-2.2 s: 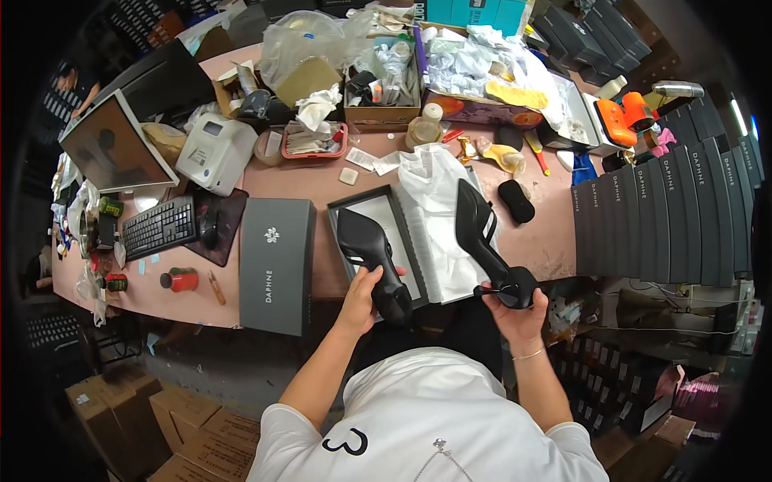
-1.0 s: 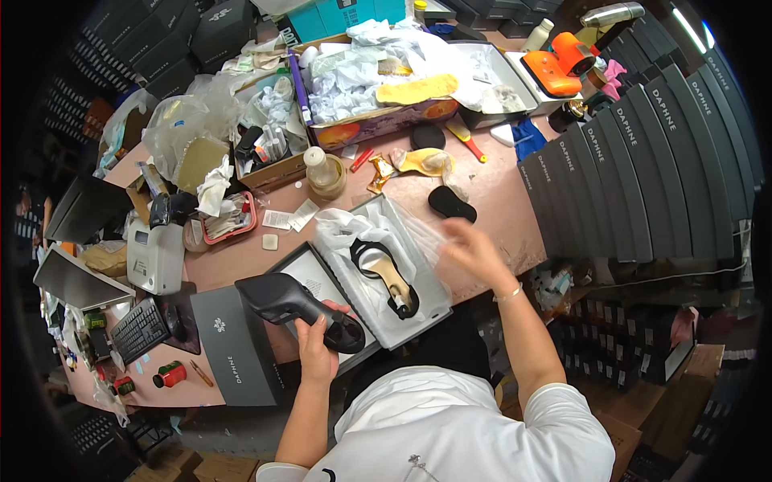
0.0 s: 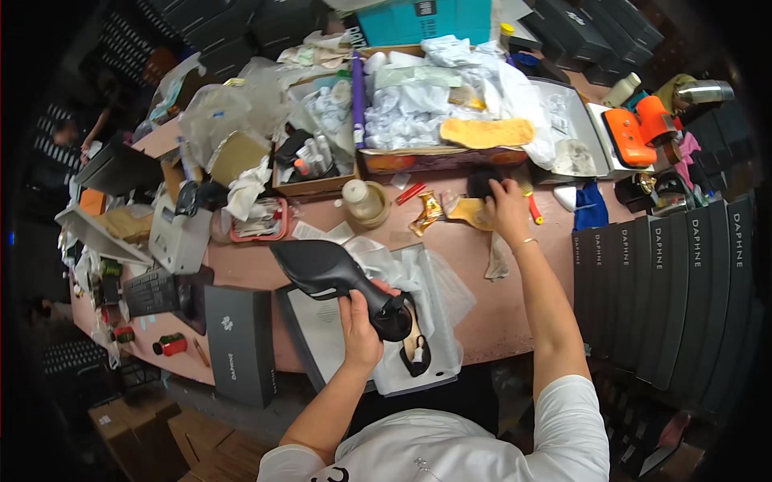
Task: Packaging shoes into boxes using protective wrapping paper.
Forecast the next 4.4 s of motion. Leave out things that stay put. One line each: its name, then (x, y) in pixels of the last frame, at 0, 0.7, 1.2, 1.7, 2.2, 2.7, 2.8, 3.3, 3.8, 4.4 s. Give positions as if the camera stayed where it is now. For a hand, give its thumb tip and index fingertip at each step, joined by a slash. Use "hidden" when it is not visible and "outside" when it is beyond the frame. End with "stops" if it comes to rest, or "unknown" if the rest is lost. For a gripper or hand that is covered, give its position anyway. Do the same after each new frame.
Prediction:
black high-heeled shoe: (340, 280) (292, 328) (301, 320) (295, 314) stops
black high-heeled shoe: (414, 339) (414, 339) (414, 339) (415, 322) (391, 384) (318, 416) (321, 413) (322, 380) (419, 403) (313, 478)
black oval sponge: (482, 187) (360, 389) (413, 383) (457, 375) (415, 375) (357, 350) (352, 339) (464, 241) (462, 248) (462, 248)
white shoe dust bag: (384, 264) (384, 264) (384, 264) (384, 264) (384, 264) (384, 264) (384, 264) (384, 264) (384, 264) (259, 282)
left hand: (347, 290)/(367, 285) (287, 349)/(321, 342) (302, 339)/(304, 337) (414, 321)/(428, 314) (384, 394)/(385, 386) (338, 391)/(348, 384) (330, 380)/(346, 369) (328, 353)/(349, 343) (332, 301)/(323, 277) (235, 298)/(217, 289)
right hand: (490, 199)/(493, 180) (365, 408)/(342, 400) (428, 400)/(413, 384) (469, 397)/(469, 373) (416, 405)/(394, 396) (370, 391)/(348, 379) (373, 377)/(353, 363) (433, 283)/(439, 254) (464, 426)/(437, 396) outside/(379, 458)

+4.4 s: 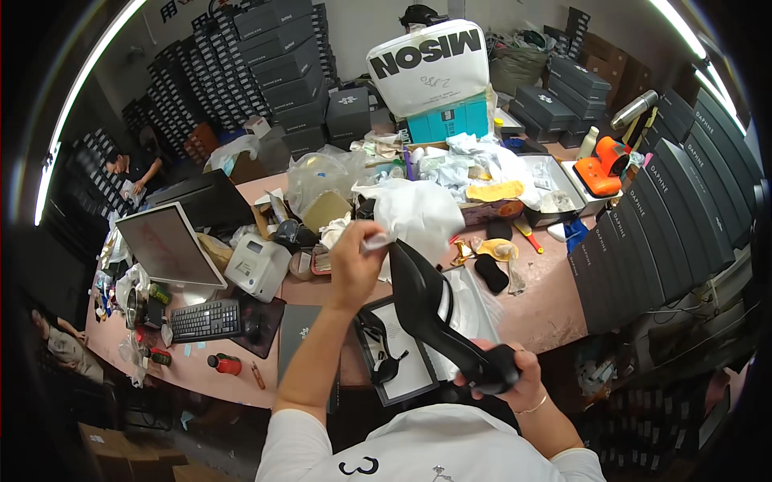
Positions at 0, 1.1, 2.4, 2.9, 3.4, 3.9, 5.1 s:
black high-heeled shoe: (379, 346) (379, 346) (379, 346) (379, 346) (382, 339) (424, 369) (455, 323)
white shoe dust bag: (413, 219) (408, 306) (544, 310) stops
white shoe dust bag: (464, 313) (464, 313) (465, 319) (303, 408) (314, 400) (299, 309) (449, 330)
left hand: (383, 242)/(378, 230) (433, 323)/(435, 310) (450, 350)/(443, 348) (257, 412)/(254, 400) (256, 383)/(258, 369) (341, 292)/(335, 285) (472, 416)/(487, 405)
right hand: (526, 353)/(473, 347) (493, 338)/(467, 338) (479, 313)/(481, 298) (393, 350)/(400, 323) (400, 363)/(398, 345) (460, 397)/(434, 373) (437, 350)/(438, 326)

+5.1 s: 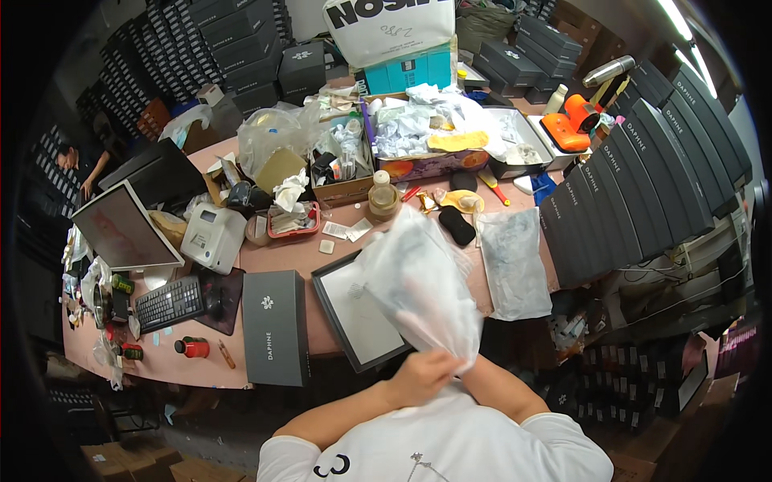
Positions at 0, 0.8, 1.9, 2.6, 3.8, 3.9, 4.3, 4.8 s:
black high-heeled shoe: (425, 280) (393, 277) hidden hidden hidden hidden hidden hidden
white shoe dust bag: (514, 263) (514, 263) (514, 263) (514, 263) (510, 268) (511, 263) (503, 238) (428, 301)
white shoe dust bag: (419, 287) (397, 287) (453, 284) (399, 289) (409, 270) (409, 270) hidden hidden
white ribbed wrapping sheet: (414, 262) (414, 262) (414, 262) (414, 262) (444, 276) (441, 278) (456, 268) (456, 268)
left hand: (451, 379)/(467, 367) (317, 289)/(328, 281) (445, 333)/(437, 315) (389, 280)/(379, 291) (440, 309)/(431, 282) (439, 305)/(430, 283) (448, 277)/(456, 274) (421, 282)/(416, 267)
right hand: (407, 309)/(406, 283) (421, 330)/(414, 297) (470, 296)/(457, 282) (413, 312)/(416, 296) (539, 312)/(544, 302) (545, 289)/(545, 284) (475, 283)/(464, 270) (445, 322)/(444, 299)

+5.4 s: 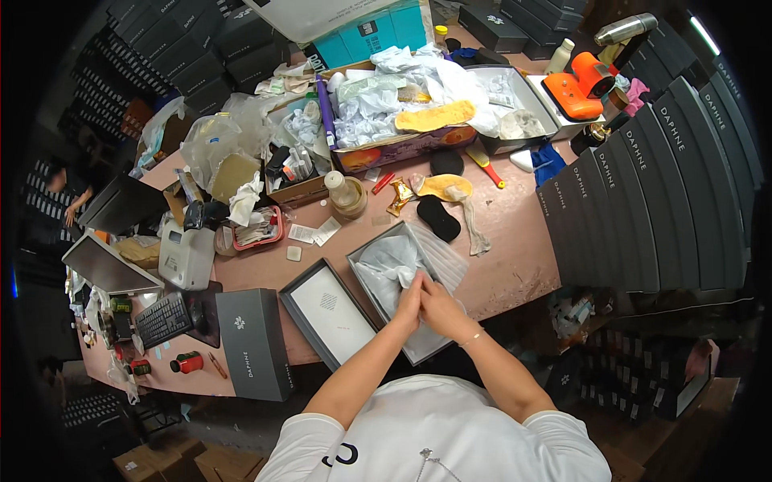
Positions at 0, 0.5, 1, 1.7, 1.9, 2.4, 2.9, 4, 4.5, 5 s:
white shoe dust bag: (393, 272) (373, 289) (374, 320) hidden hidden hidden hidden hidden hidden hidden
gray shoebox base: (403, 293) (403, 293) (403, 293) (403, 293) (403, 293) (403, 293) (375, 308) hidden hidden hidden
gray DAPHNE shoebox lid: (330, 316) (330, 316) (330, 316) (330, 316) (330, 316) (311, 303) (376, 293) hidden hidden hidden
gray DAPHNE shoebox lid: (249, 345) (249, 345) (249, 345) (249, 345) (249, 345) (249, 345) (249, 345) (249, 345) (323, 335) (344, 318)
gray shoebox base: (277, 341) (277, 341) (277, 341) (277, 341) (277, 341) (277, 341) (277, 341) (277, 341) (323, 344) (397, 305)
white ribbed wrapping sheet: (440, 261) (422, 289) (428, 289) (395, 305) (397, 302) (379, 292) hidden hidden hidden hidden
left hand: (417, 269)/(422, 278) (404, 298)/(396, 293) (369, 346)/(362, 325) (379, 325)/(379, 321) (381, 330)/(381, 323) (334, 359)/(328, 351) (347, 313)/(346, 299) (397, 320)/(389, 273) (313, 357)/(300, 339) (307, 319)/(316, 305)
right hand: (423, 300)/(418, 288) (427, 304)/(431, 295) (467, 298)/(473, 278) (360, 288)/(360, 280) (357, 283)/(363, 277) (371, 348)/(368, 327) (392, 310)/(406, 298) unknown

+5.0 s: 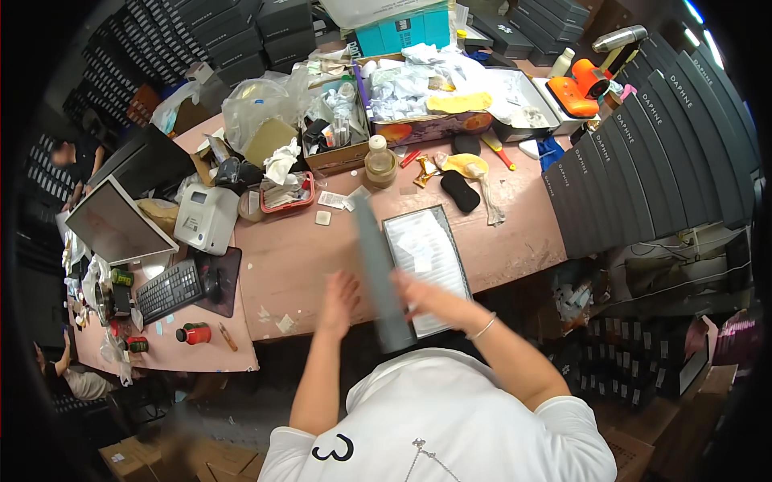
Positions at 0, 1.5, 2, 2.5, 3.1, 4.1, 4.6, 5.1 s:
gray DAPHNE shoebox lid: (380, 271) (324, 301) stops
white ribbed wrapping sheet: (428, 265) (428, 265) (428, 265) (428, 265) (428, 265) (375, 276) (473, 237) (469, 233)
small white tags and packets: (420, 253) (394, 292) (392, 294) (383, 299) hidden (402, 283) hidden hidden
shoe in white dust bag: hidden (418, 254) (415, 258) (423, 274) (432, 289) (507, 223) stops
left hand: (336, 280)/(341, 271) (393, 286)/(396, 273) (395, 290)/(392, 276) (388, 297)/(381, 279) (399, 279)/(415, 269) (414, 286)/(399, 271) (420, 283)/(402, 276) (405, 289)/(388, 272)
right hand: (412, 292)/(411, 264) (427, 277)/(421, 258) (417, 298)/(419, 291) (433, 294)/(423, 294) (433, 291)/(420, 288) (443, 276)/(444, 265) (513, 252)/(510, 253) (444, 274)/(447, 249)

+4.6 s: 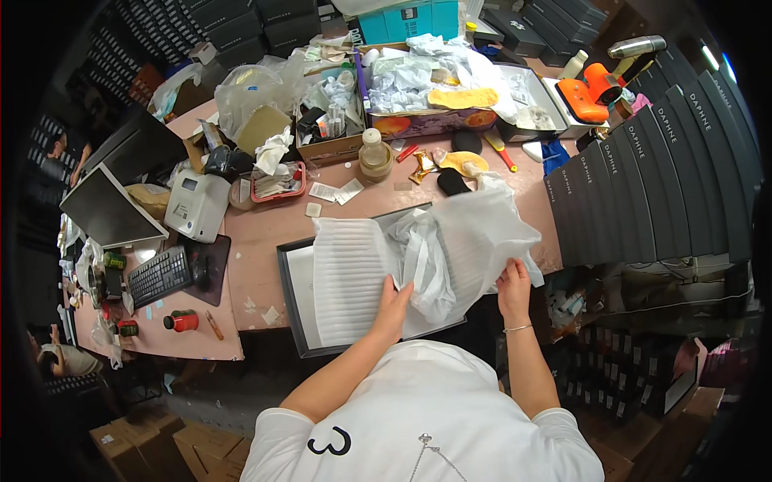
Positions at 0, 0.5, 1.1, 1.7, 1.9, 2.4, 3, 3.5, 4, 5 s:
gray shoebox base: (419, 271) (413, 269) (397, 257) stops
white ribbed wrapping sheet: (464, 247) (457, 252) (422, 232) stops
white shoe dust bag: (422, 261) (422, 261) (422, 261) (387, 257) (357, 261) (377, 270) (367, 219) (385, 221) stops
black high-heeled shoe: hidden hidden hidden hidden hidden hidden (464, 234) (401, 300) (394, 303) (365, 293)
left hand: (409, 285)/(392, 275) (394, 288)/(378, 269) (374, 270)/(363, 254) (364, 262)/(376, 257) (363, 259)/(369, 245) (319, 245)/(344, 233) (322, 216)/(329, 197) (401, 247)/(421, 272) (372, 294)/(386, 294) (373, 310)/(359, 285)
right hand: (509, 261)/(505, 261) (434, 278)/(439, 252) (419, 261)/(423, 240) (398, 232)/(399, 224) (417, 227)/(412, 227) (405, 292)/(404, 262) (478, 248)/(483, 237) (436, 271)/(427, 247) (382, 294)/(379, 274) (368, 301)/(369, 259)

